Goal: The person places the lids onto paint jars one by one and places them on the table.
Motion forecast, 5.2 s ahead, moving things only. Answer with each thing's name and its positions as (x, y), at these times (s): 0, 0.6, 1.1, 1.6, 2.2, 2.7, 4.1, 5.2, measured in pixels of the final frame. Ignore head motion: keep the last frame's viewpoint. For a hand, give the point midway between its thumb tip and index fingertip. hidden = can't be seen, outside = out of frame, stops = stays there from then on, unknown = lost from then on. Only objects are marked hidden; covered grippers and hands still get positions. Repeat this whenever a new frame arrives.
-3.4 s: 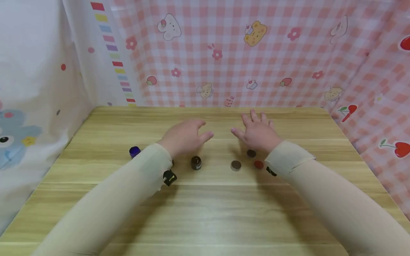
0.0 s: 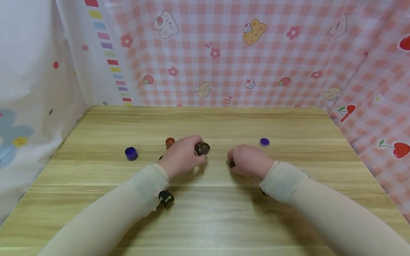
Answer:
brown jar lid: (232, 164) (227, 145) (220, 142) (216, 142) (215, 143) stops
right hand: (230, 166) (220, 147) (216, 143) (212, 142) stops

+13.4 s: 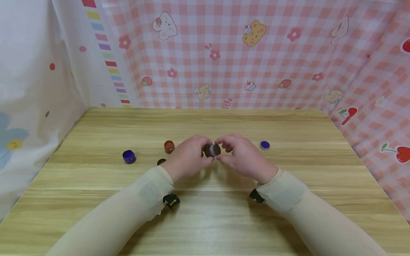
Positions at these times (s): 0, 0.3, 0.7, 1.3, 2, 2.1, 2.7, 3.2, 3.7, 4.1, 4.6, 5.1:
brown paint jar: (208, 151) (207, 151) (208, 151) (208, 151) (208, 152) (208, 152) (203, 149) (200, 149) (200, 151) stops
brown jar lid: (216, 150) (216, 149) (216, 150) (216, 150) (215, 151) (215, 151) (207, 147) (200, 145) stops
left hand: (212, 154) (211, 154) (211, 154) (212, 154) (212, 155) (212, 155) (206, 150) (201, 150) (199, 152) (198, 152) (198, 153) (198, 129)
right hand: (214, 149) (214, 150) (213, 150) (213, 152) (213, 154) (212, 153) (222, 142) (234, 139) (239, 139) stops

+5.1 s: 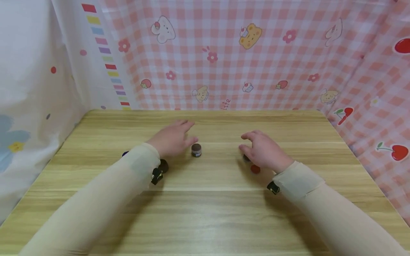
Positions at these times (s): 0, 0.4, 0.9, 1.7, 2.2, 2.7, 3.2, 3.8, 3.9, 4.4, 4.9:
left hand: (196, 130) (186, 128) (178, 140) (170, 157) (165, 164) (168, 166) stops
right hand: (238, 142) (239, 142) (244, 143) (243, 158) (244, 160) (245, 160) stops

